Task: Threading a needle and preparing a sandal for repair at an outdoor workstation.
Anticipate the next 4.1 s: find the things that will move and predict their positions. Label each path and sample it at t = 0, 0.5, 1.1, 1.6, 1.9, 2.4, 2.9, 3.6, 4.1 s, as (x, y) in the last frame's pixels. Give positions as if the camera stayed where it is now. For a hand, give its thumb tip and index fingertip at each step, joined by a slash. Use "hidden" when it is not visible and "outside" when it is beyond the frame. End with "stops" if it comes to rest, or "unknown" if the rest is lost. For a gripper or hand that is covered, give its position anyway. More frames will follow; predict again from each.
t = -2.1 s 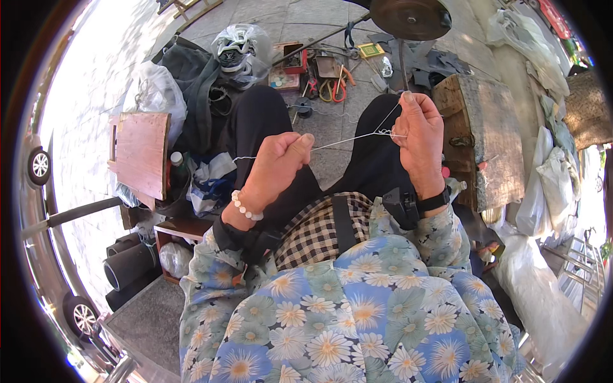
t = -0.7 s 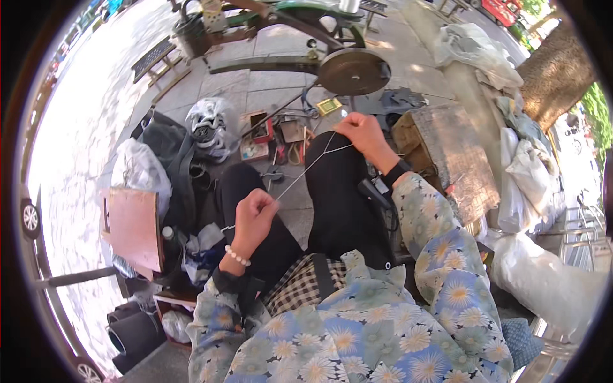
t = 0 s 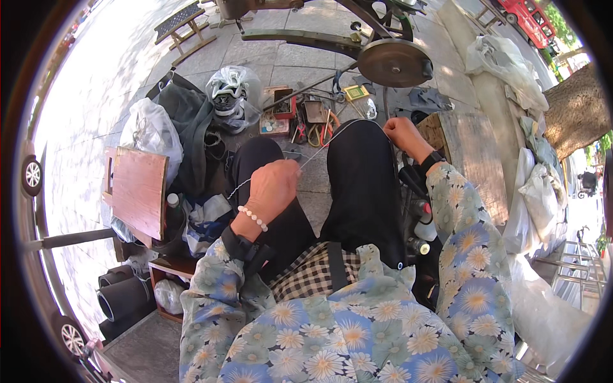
white thread: (333, 137) (321, 147) (269, 159) (265, 184) (300, 162) (277, 191) (202, 283) (277, 357) (303, 266)
left hand: (295, 174)/(292, 173) (258, 175)/(258, 180) (215, 177)/(214, 180) (214, 194)/(208, 171) (294, 173)/(288, 157) (251, 198)/(248, 199) outside (238, 344)/(234, 330) (199, 242)/(192, 234)
right hand: (380, 131)/(386, 134) (372, 113)/(376, 119) (319, 118)/(327, 125) (292, 138)/(303, 139) (294, 129)/(306, 132) (305, 162)/(320, 168) outside (342, 287)/(326, 276) (335, 160)/(332, 153)

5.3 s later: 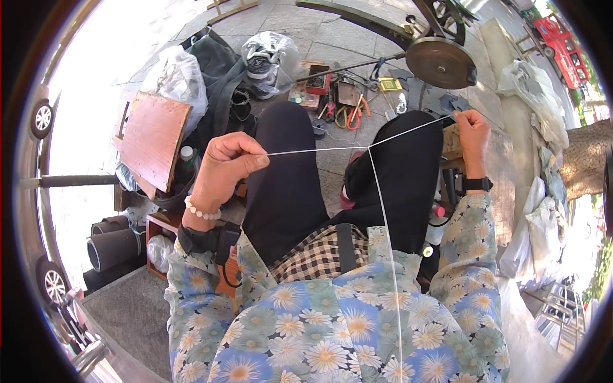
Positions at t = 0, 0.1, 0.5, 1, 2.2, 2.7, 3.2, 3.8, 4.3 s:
white thread: (369, 147) (372, 150) (377, 211) (388, 229) (314, 143) (292, 135) (257, 122) (272, 128) (262, 150)
left hand: (263, 160)/(259, 159) (262, 148)/(260, 148) (273, 144)/(272, 144) (273, 139)/(270, 138) (212, 149)/(213, 162) (217, 136)/(218, 151) (200, 129)/(204, 147) (218, 168)/(216, 174) (188, 215)/(187, 218)
right hand: (457, 113)/(459, 120) (461, 129)/(463, 135) (438, 200)/(438, 203) (455, 205)/(458, 192) (329, 132)/(334, 132) (320, 116)/(321, 115) (306, 89)/(311, 89) (314, 113)/(316, 114) (336, 119)/(340, 118)

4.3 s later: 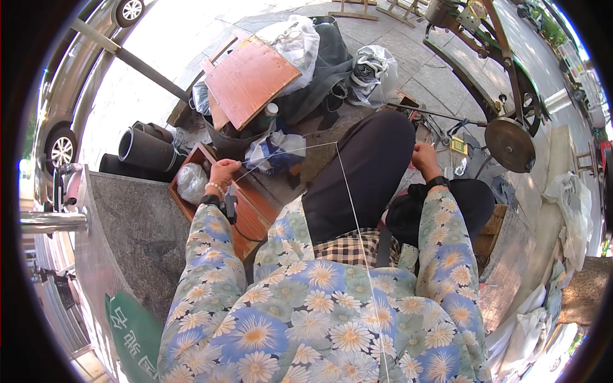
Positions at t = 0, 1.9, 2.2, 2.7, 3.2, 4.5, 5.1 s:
white thread: (336, 144) (331, 136) (323, 139) (343, 213) (373, 187) (390, 192) (329, 160)
left hand: (240, 162)/(237, 164) (42, 194)/(41, 197) (81, 174)/(80, 165) (350, 205)/(343, 197) (418, 293)/(419, 279) (350, 177)/(357, 175) (365, 169)/(368, 158)
right hand: (407, 152)/(410, 152) (430, 177)/(431, 177) (430, 174)/(429, 173) (420, 181)/(418, 165) (369, 208)/(362, 200) (429, 234)/(425, 213) (503, 256)/(501, 243)

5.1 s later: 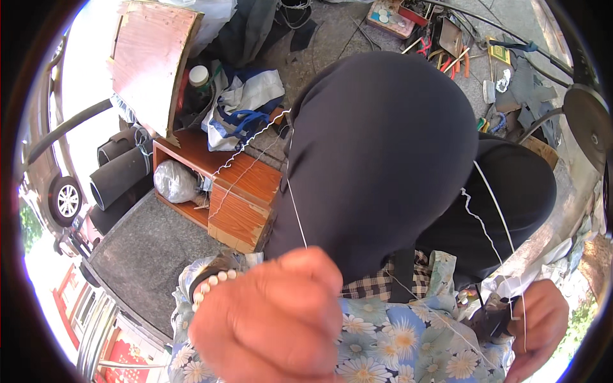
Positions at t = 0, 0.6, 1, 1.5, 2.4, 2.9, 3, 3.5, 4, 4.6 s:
white thread: (292, 196) (279, 202) (478, 227) (471, 266) outside outside outside outside (341, 198) (346, 190)
left hand: (331, 382)/(335, 375) outside (311, 355)/(319, 348) (333, 286)/(341, 299) unknown
right hand: (509, 371)/(510, 373) (520, 369)/(514, 382) (491, 345)/(481, 334) (465, 314)/(450, 301) (459, 303)/(449, 298) (454, 301)/(445, 293) (454, 302)/(445, 295) (454, 302)/(446, 292) (467, 308)/(458, 295) (490, 310)/(478, 300)

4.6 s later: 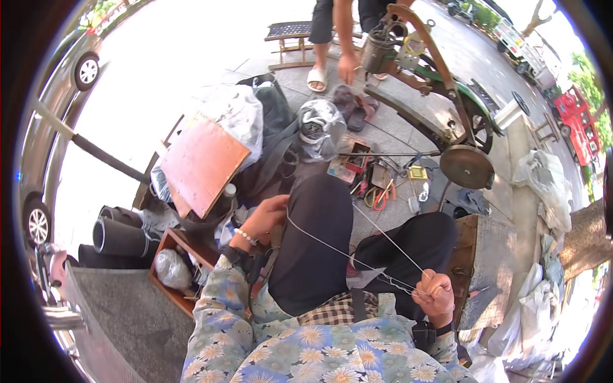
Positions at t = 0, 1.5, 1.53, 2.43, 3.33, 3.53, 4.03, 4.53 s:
white thread: (321, 241) (316, 245) (317, 243) (315, 240) (360, 202) (333, 176) (293, 177) (279, 187)
left hand: (288, 216)/(299, 201) (276, 184)/(274, 190) (276, 183)/(274, 189) (290, 177)/(288, 181) (290, 170)/(291, 175) (287, 154)/(287, 158) (289, 147)/(289, 152) (278, 151)/(280, 154)
right hand: (442, 290)/(432, 295) (404, 288)/(406, 288) (404, 288)/(406, 288) (430, 263)/(435, 258) (464, 249)/(469, 243) (437, 214)/(438, 203) (323, 165)/(326, 161) (282, 190)/(290, 186)

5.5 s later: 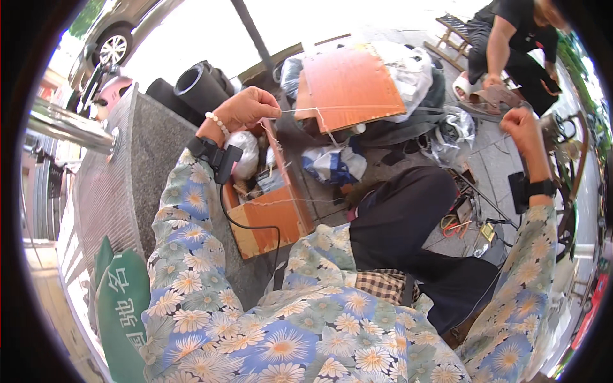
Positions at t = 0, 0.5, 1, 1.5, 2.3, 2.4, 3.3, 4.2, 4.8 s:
white thread: (321, 111) (275, 138) (288, 145) hidden hidden hidden hidden hidden hidden
brown sandal with dark sole: (496, 101) (496, 101) (496, 101) (496, 101) (496, 101) (508, 100) (488, 136) (522, 239) (512, 251)
left hand: (280, 112)/(277, 115) (228, 121)/(227, 127) (215, 129)/(214, 134) (431, 111)/(421, 104) (460, 114)/(455, 87) (456, 122)/(457, 96) (453, 132)/(456, 97) (468, 209)/(465, 196) (460, 235)/(461, 216)
right hand: (503, 123)/(505, 123) (433, 54)/(436, 29) (487, 258)/(494, 229) (488, 277)/(495, 261) (481, 223)/(481, 210) (492, 186)/(489, 176) (489, 152)/(497, 138) (495, 259)/(488, 249) (481, 254)/(486, 246)

